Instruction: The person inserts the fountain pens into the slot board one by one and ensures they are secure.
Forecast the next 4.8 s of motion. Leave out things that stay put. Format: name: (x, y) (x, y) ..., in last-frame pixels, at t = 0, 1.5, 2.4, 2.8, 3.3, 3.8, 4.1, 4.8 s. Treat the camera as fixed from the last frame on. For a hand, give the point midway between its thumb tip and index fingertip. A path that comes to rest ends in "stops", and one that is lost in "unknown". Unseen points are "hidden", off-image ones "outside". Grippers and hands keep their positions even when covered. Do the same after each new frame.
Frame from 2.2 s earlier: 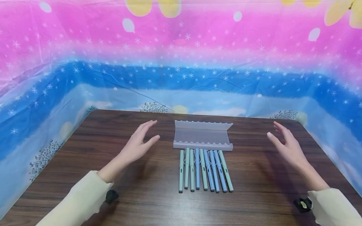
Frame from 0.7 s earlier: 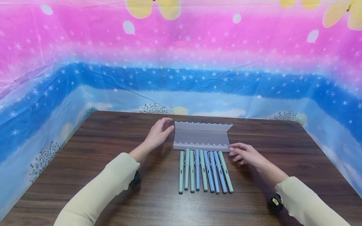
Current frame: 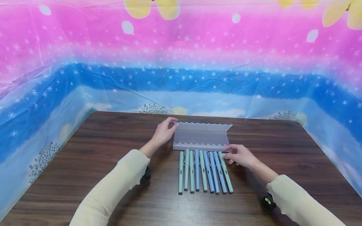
green fountain pen: (226, 171) (234, 173) (231, 162) (231, 155) (230, 144) (232, 134) (232, 129) (230, 127)
right hand: (218, 151) (218, 154) (220, 143) (222, 136) (223, 127) (226, 118) (227, 113) (226, 113)

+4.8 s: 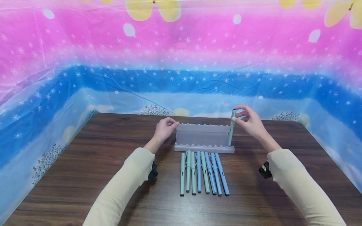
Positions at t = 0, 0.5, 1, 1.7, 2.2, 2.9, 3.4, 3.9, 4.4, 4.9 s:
right hand: (228, 114) (226, 118) (225, 118) (225, 117) (231, 114) (229, 127) (223, 141) (217, 150) (213, 154) (213, 156)

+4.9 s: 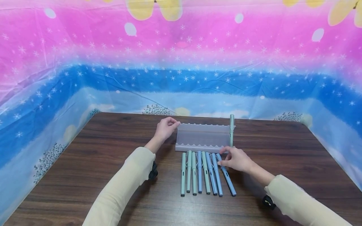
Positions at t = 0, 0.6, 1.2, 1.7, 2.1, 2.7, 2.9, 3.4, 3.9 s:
blue fountain pen: (226, 175) (228, 176) (230, 176) (230, 168) (230, 160) (230, 148) (230, 144) (230, 134) (229, 127)
right hand: (214, 156) (213, 157) (215, 156) (217, 149) (219, 142) (222, 131) (222, 127) (224, 118) (224, 112)

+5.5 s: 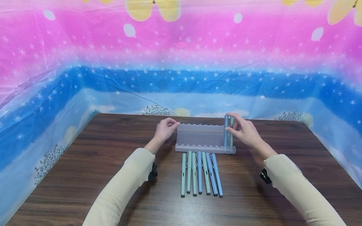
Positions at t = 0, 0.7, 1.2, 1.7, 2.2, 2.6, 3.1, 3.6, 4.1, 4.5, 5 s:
right hand: (221, 121) (221, 119) (221, 120) (221, 121) (221, 133) (219, 141) (212, 150) (208, 155) stops

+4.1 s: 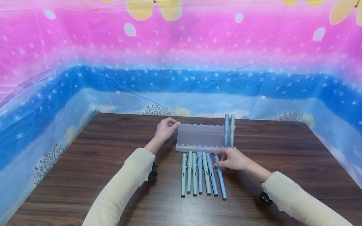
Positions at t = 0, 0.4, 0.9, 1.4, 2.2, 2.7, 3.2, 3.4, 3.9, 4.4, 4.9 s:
blue fountain pen: (221, 177) (222, 177) (224, 176) (225, 173) (224, 162) (224, 148) (224, 136) (224, 133) (223, 128) (222, 131) (222, 132)
right hand: (210, 157) (209, 157) (210, 156) (212, 152) (214, 141) (215, 130) (219, 119) (219, 116) (220, 113) (217, 118) (216, 118)

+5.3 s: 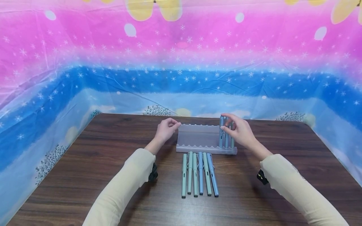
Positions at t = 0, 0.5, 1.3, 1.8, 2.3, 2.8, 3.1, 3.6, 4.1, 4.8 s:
right hand: (216, 120) (216, 120) (216, 120) (216, 120) (216, 121) (214, 131) (213, 139) (210, 150) (207, 155) (207, 156)

